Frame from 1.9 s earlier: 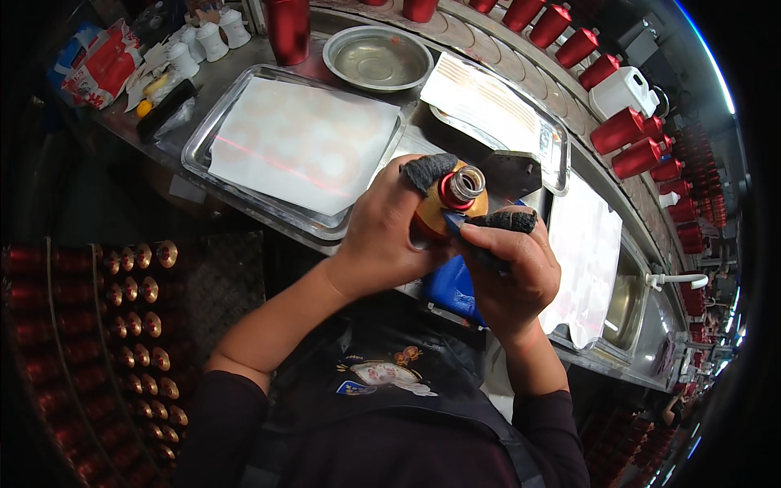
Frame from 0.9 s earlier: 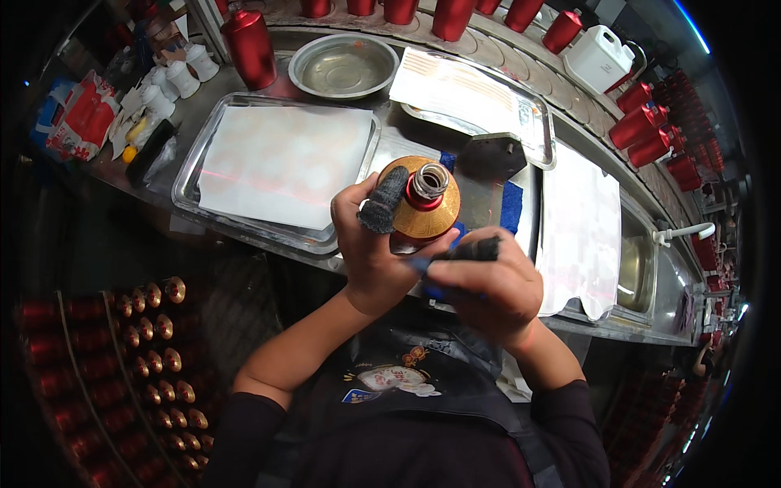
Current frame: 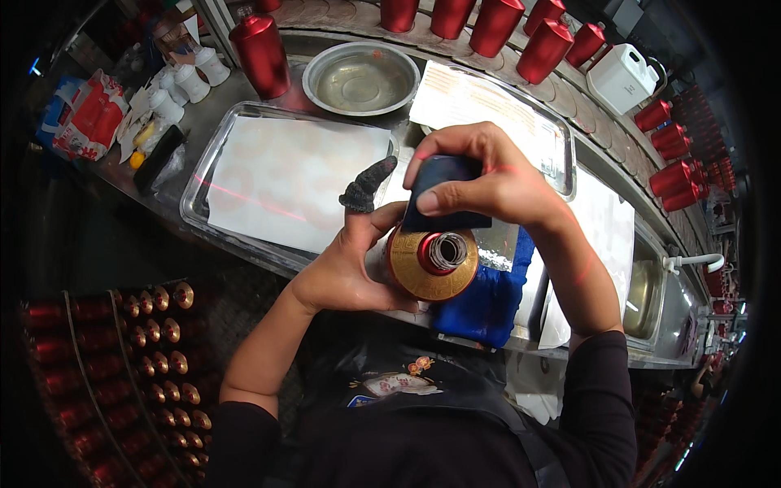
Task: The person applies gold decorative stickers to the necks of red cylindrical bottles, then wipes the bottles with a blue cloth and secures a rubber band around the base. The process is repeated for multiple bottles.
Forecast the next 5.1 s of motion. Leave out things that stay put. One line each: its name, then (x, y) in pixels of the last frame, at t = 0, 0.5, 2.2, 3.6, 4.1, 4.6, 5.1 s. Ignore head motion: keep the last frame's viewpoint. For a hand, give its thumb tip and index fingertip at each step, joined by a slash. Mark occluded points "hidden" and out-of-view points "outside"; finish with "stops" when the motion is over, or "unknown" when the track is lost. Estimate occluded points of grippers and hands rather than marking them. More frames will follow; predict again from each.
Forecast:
red bottle with gold shoulder: (431, 259) (433, 239) (504, 266) stops
dark blue scraper card: (447, 195) (475, 274) hidden (624, 315) (575, 437) (615, 352) (585, 298)
white cover sheet: (603, 238) (603, 238) (596, 273) (632, 245) (600, 405) hidden hidden
left hand: (422, 308)/(426, 198) (449, 292)/(422, 219) (501, 237)/(462, 190) (431, 193)/(412, 179) (387, 148)/(384, 142) (394, 108)/(377, 110) (411, 88)/(381, 74)
right hand: (421, 211)/(415, 189) (473, 290)/(472, 281) (538, 350)/(548, 331) (644, 284)/(643, 287) (597, 430)/(598, 429) (643, 327)/(653, 318) (597, 257)/(608, 234)

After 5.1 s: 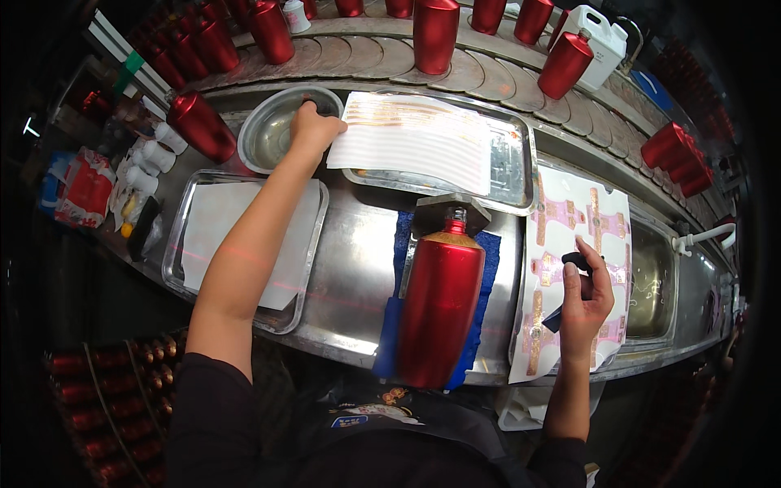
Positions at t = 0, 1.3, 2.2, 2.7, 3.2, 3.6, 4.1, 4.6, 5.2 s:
dark blue scraper card: (555, 320) (481, 420) (487, 407) (490, 404) (490, 403) (490, 402) (488, 399) (488, 393) (482, 392)
thin gold decal strip: hidden (432, 375) (439, 360) (442, 359) (448, 360) (449, 358) (445, 354) (458, 354) (446, 350)
left hand: (345, 119)/(317, 110) (405, 369)/(395, 346) (417, 357)/(394, 280) (417, 359)/(395, 282) (430, 364)/(404, 284) (428, 360)/(402, 283) (403, 355)/(410, 349) (419, 362)/(419, 360) (414, 349)/(428, 349)
right hand: (567, 269)/(578, 241) (458, 382)/(469, 382) (470, 361)/(475, 366) (475, 360)/(480, 365) (475, 359)/(481, 365) (476, 359)/(481, 364) (474, 355)/(478, 361) (474, 349)/(478, 355) (464, 352)/(467, 353)

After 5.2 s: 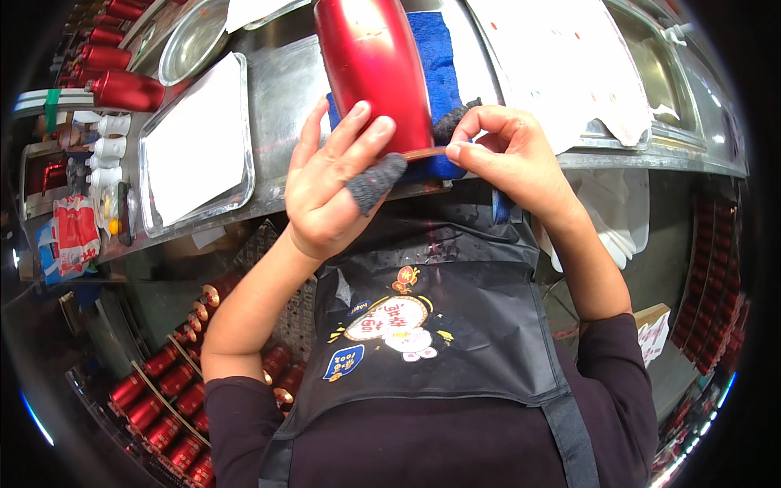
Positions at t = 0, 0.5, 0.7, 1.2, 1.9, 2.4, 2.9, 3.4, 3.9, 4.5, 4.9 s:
dark blue scraper card: (500, 205) (496, 205) (503, 201) (503, 200) (499, 196) (494, 208) (506, 204) (495, 203) (492, 199) (478, 211) (483, 205)
thin gold decal strip: (423, 154) (412, 156) (435, 149) (432, 149) (430, 148) (405, 156) (416, 155) (429, 149) (418, 152) (403, 155) (409, 156)
left hand: (385, 168)/(391, 150) (380, 166)/(384, 153) (389, 175)/(364, 179) (381, 174)/(358, 179) (396, 164)/(374, 168) (366, 172)/(367, 151) (366, 171)/(379, 158) (381, 168)/(377, 168) (378, 174)/(360, 173) (385, 165)/(390, 145) (382, 169)/(382, 165)
right hand: (450, 153)/(458, 157) (443, 149)/(453, 153) (445, 143)/(454, 148) (445, 146)/(456, 147) (440, 147)/(450, 148) (438, 155)/(449, 156) (452, 151)/(463, 155) (439, 153)/(447, 155) (435, 149)/(441, 150) (426, 160)/(435, 162) (429, 154)/(436, 154)

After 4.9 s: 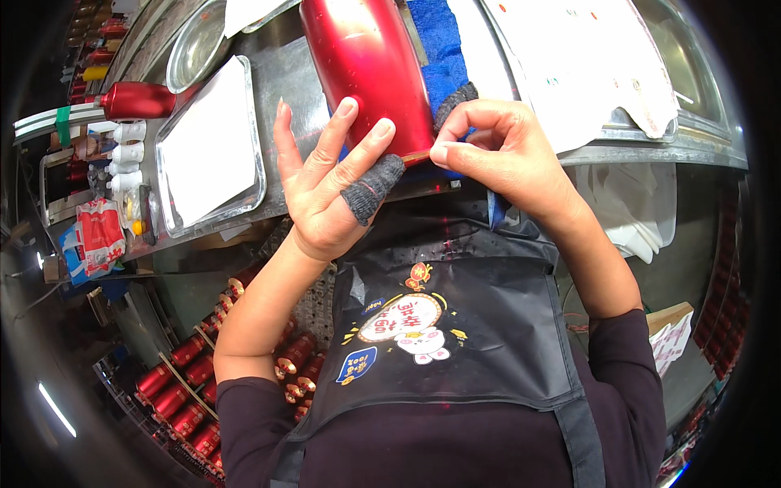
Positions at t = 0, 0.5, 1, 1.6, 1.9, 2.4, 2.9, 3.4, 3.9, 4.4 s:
dark blue scraper card: (495, 210) (501, 208) (439, 231) (470, 232) (468, 218) (496, 224) (510, 228) (503, 225) (509, 220) (494, 211)
thin gold decal strip: (416, 157) (422, 156) (380, 170) (393, 166) (384, 167) (416, 158) (423, 155) (414, 156) (419, 158) hidden
left hand: (390, 171)/(389, 169) (402, 162)/(404, 148) (372, 168)/(328, 116) (376, 169)/(322, 99) (396, 165)/(328, 103) (421, 158)/(381, 85) (392, 180)/(350, 122) (374, 170)/(362, 143) (374, 173)/(380, 170) (391, 187)/(364, 190)
right hand: (437, 156)/(445, 155) (447, 150)/(458, 154) (398, 154)/(442, 139) (411, 159)/(438, 138) (409, 158)/(441, 137) (469, 138)/(463, 130) (477, 157)/(480, 149) (449, 156)/(461, 156) (455, 152)/(468, 155) (444, 152)/(462, 154)

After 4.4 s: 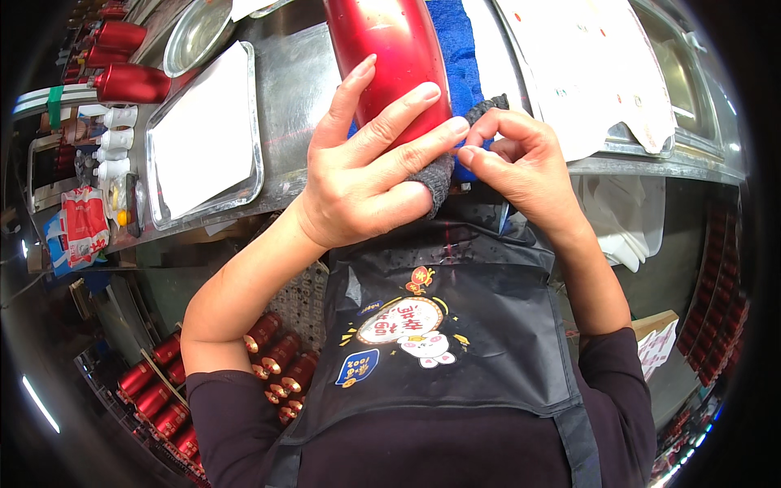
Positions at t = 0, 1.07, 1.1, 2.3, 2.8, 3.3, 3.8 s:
red bottle with gold shoulder: (390, 65) (386, 66) (384, 67) (384, 68) (382, 67) (385, 64) (373, 52)
dark blue scraper card: (505, 217) (500, 227) (499, 229) (485, 230) (481, 232) (473, 231) hidden
left hand: (403, 188)/(376, 189) (406, 168)/(397, 161) (403, 169)/(396, 159) (394, 173)/(397, 167) (395, 176)/(391, 172) (396, 174)/(388, 173) (426, 167)/(402, 165)
right hand: (459, 156)/(476, 159) (450, 158)/(460, 162) (450, 160)/(460, 163) (435, 157)/(457, 146) (428, 152)/(455, 143) (437, 146)/(453, 141) (495, 148)/(482, 131)

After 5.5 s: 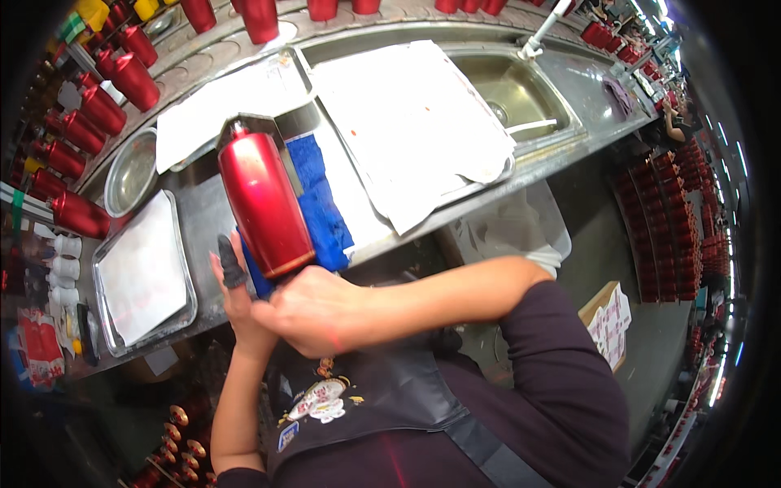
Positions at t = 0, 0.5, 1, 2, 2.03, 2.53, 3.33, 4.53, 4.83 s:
red bottle with gold shoulder: (265, 201) (265, 211) (263, 217) (262, 218) (263, 218) (268, 205) (237, 205) stops
dark blue scraper card: hidden (518, 135) (502, 104) (537, 115) (535, 116) (546, 111) (440, 214) hidden hidden
thin gold decal strip: (290, 265) (297, 283) (296, 290) (295, 291) (296, 290) (300, 279) hidden (295, 267) (295, 267)
pink and gold label decal: hidden (472, 115) (465, 113) (511, 104) (505, 105) (525, 83) (393, 153) (284, 180) (277, 186)
left hand: (283, 276)/(234, 237) (302, 276)/(230, 227) (298, 282)/(227, 237) (302, 282)/(229, 235) (303, 282)/(230, 234) (313, 274)/(236, 218) (338, 235)/(312, 177) (238, 203)/(224, 205) (232, 211)/(215, 217)
right hand: (293, 320)/(283, 310) (513, 107)/(519, 108) (465, 78)/(476, 84) (517, 100)/(530, 101) (512, 100)/(524, 102) (528, 73)/(531, 72) (378, 148)/(393, 111) (301, 239)/(303, 203) (321, 215)/(319, 202)

